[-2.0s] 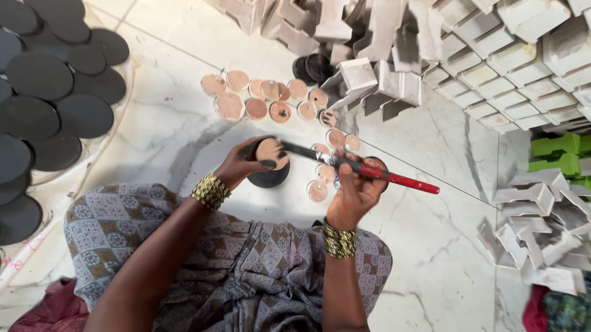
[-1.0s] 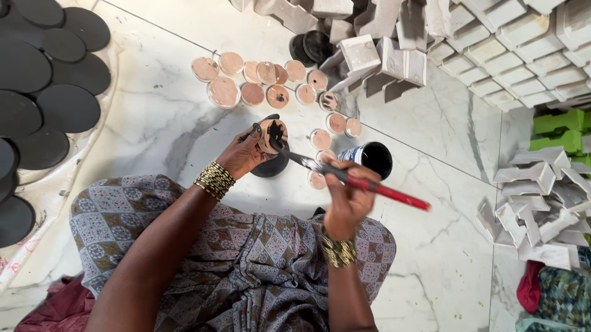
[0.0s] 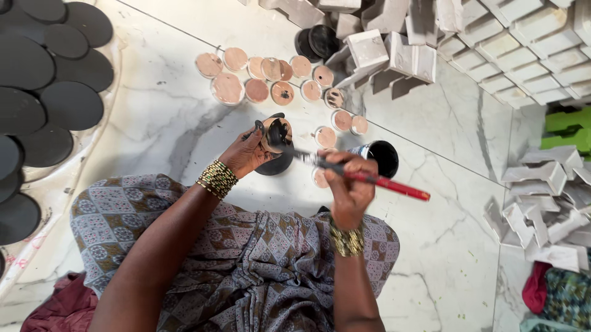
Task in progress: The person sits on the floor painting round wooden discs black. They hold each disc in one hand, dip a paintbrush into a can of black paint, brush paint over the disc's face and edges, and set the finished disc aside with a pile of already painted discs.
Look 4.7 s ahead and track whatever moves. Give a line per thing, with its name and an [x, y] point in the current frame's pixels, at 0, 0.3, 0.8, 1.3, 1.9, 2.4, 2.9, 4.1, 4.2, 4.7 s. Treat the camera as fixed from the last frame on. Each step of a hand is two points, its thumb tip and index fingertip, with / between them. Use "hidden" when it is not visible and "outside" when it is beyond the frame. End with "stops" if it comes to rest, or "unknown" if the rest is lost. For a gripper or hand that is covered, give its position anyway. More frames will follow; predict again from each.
red-handled paintbrush: [351, 172] [373, 167] [420, 172] [360, 175] [384, 191] [403, 165] [409, 171] [396, 169] [380, 161] [397, 187]
round wooden disc piece: [277, 134] [274, 130] [269, 137] [277, 142] [273, 134] [265, 140] [260, 138] [267, 135] stops
can of black paint: [374, 160] [374, 160] [374, 160] [374, 160] [374, 160] [367, 164] [354, 154] stops
left hand: [260, 126]/[277, 124] [260, 120]/[278, 121] [260, 129]/[275, 126] [262, 146]/[277, 125] [261, 142]/[272, 121] [252, 146]/[265, 126] [246, 141]/[259, 126] [252, 140]/[265, 121] [252, 142]/[265, 123] [254, 136]/[268, 123]
right hand: [327, 169]/[349, 165] [355, 164]/[380, 162] [424, 172]/[438, 172] [341, 170]/[362, 169] [369, 183]/[389, 185] [417, 167]/[417, 167] [413, 170]/[420, 171] [385, 165]/[405, 165] [371, 157]/[389, 154] [407, 189]/[413, 193]

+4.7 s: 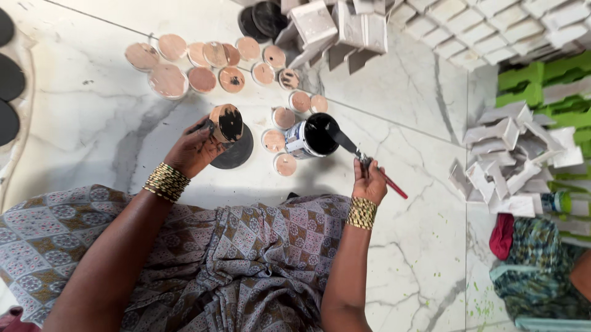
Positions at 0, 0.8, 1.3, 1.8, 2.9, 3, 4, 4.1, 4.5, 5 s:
red-handled paintbrush: [366, 161] [333, 162] [332, 158] [332, 168] [324, 169] [327, 165] [332, 159] [333, 161] [334, 153] [331, 172]
round wooden disc piece: [226, 124] [241, 120] [244, 124] [247, 127] [240, 124] [241, 123] [239, 124] [241, 124] [238, 125] [235, 120]
left hand: [209, 128]/[224, 112] [225, 125]/[238, 109] [228, 131]/[239, 112] [226, 129]/[240, 120] [220, 128]/[233, 111] [221, 129]/[234, 113] [216, 128]/[236, 112] [218, 128]/[237, 114] [214, 129]/[236, 112] [212, 126]/[231, 113]
right hand: [375, 163]/[382, 166] [313, 157]/[342, 153] [315, 154]/[343, 153] [314, 162]/[339, 163] [304, 166]/[332, 160] [311, 165]/[339, 159] [326, 157]/[350, 151] [329, 158]/[353, 152] [327, 151]/[351, 147] [315, 165]/[344, 162]

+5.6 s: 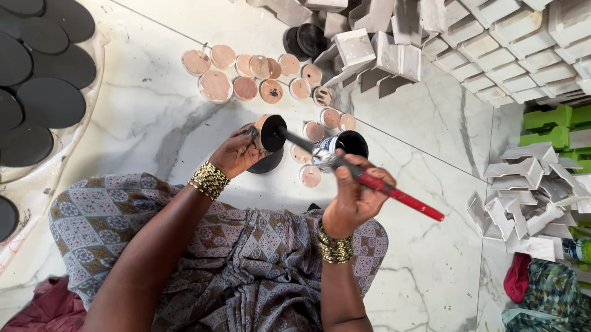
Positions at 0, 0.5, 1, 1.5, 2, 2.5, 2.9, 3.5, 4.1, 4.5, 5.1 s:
red-handled paintbrush: [358, 174] [355, 181] [365, 191] [408, 178] [354, 175] [381, 186] [381, 160] [355, 181] [362, 166] [355, 159] [345, 164]
round wooden disc piece: [271, 133] [270, 134] [271, 132] [259, 132] [252, 146] [265, 136] [276, 133] [279, 130] [281, 136] [280, 135] [273, 130]
left hand: [250, 135]/[267, 123] [250, 133]/[268, 122] [249, 131]/[264, 126] [256, 145]/[259, 122] [252, 166]/[246, 130] [261, 158]/[259, 119] [271, 153]/[271, 114] [277, 149]/[272, 111] [276, 156]/[268, 104] [275, 155]/[266, 102] [272, 150]/[265, 112]
right hand: [341, 167]/[371, 168] [338, 173]/[367, 173] [344, 184]/[369, 186] [395, 172]/[420, 175] [344, 171]/[356, 169] [390, 189]/[392, 193] [382, 165]/[400, 162] [336, 175]/[358, 173] [342, 161]/[365, 159] [338, 160]/[361, 156] [326, 160]/[348, 155]

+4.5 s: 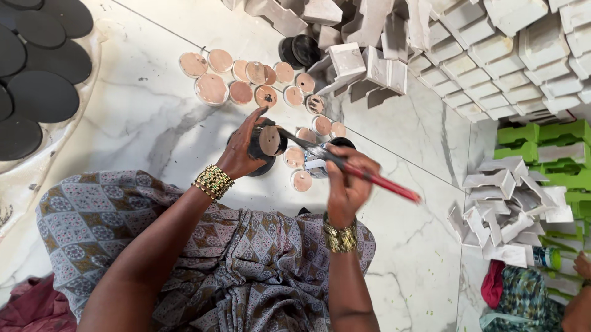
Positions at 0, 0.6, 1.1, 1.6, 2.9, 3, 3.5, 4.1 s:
red-handled paintbrush: [345, 165] [336, 170] [348, 159] [341, 161] [347, 166] [353, 168] [350, 165] [360, 177]
round wooden disc piece: [272, 140] [265, 136] [270, 137] [270, 135] [267, 131] [267, 131] [268, 133] [264, 130]
left hand: [267, 160]/[260, 108] [264, 155]/[258, 118] [265, 159]/[262, 122] [267, 156]/[261, 117] [265, 154]/[256, 119] stops
right hand: [330, 165]/[351, 162] [317, 165]/[339, 161] [329, 157]/[352, 153] [324, 159]/[344, 156] [334, 161]/[361, 160] [339, 161]/[366, 161] [335, 163]/[362, 161] [343, 172]/[367, 170]

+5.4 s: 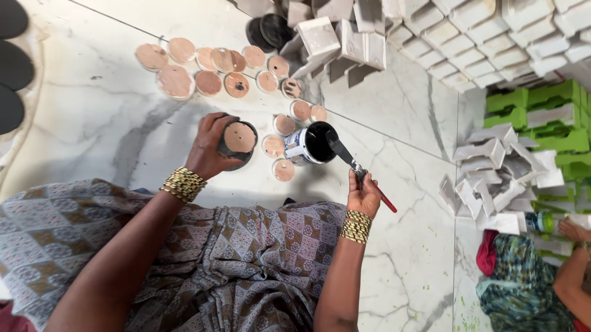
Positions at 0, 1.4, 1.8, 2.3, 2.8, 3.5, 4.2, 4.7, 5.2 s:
red-handled paintbrush: [361, 173] [310, 173] [308, 176] [310, 167] [301, 169] [306, 174] [309, 162] [290, 178] [295, 171]
round wooden disc piece: [239, 137] [251, 133] [253, 131] [253, 133] [254, 135] [251, 136] [250, 134] [250, 132] [246, 127]
left hand: [239, 162]/[234, 120] [253, 158]/[241, 100] [252, 156]/[241, 100] [252, 159]/[244, 103] [252, 161]/[245, 104] [249, 162]/[240, 101] [250, 158]/[240, 101] [250, 158]/[240, 101] [248, 152]/[232, 95]
right hand: [370, 174]/[375, 179] [297, 171]/[316, 172] [292, 174]/[309, 173] [294, 164]/[313, 164] [283, 167]/[298, 166] [298, 175]/[307, 173] [293, 164]/[309, 159] [276, 172]/[289, 172] [279, 169]/[295, 166]

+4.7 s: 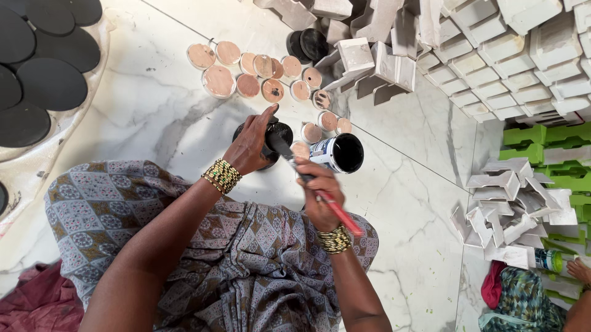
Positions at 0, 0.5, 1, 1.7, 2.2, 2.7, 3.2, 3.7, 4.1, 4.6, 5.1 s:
red-handled paintbrush: [314, 184] [319, 178] [319, 183] [320, 173] [346, 164] [342, 161] [355, 162] [345, 154] [354, 167] [334, 170] [363, 193]
round wooden disc piece: [278, 136] [275, 131] [276, 132] [276, 135] [278, 135] [281, 138] [280, 139] [280, 138] [267, 125] [259, 138] [260, 140]
left hand: [274, 162]/[273, 106] [272, 155]/[267, 101] [271, 155]/[270, 103] [270, 161]/[270, 107] [273, 160]/[273, 107] [273, 162]/[277, 111] [273, 160]/[276, 110] [273, 161]/[275, 110] [268, 150]/[245, 90] [255, 154]/[244, 104] [254, 167]/[247, 103]
right hand: [301, 177]/[314, 179] [304, 175]/[321, 174] [303, 174]/[321, 173] [308, 170]/[322, 172] [332, 163]/[357, 160] [330, 162]/[354, 156] [336, 159]/[361, 158] [337, 152]/[360, 153] [341, 165]/[362, 166] [319, 166]/[341, 166] [356, 191]/[380, 195]

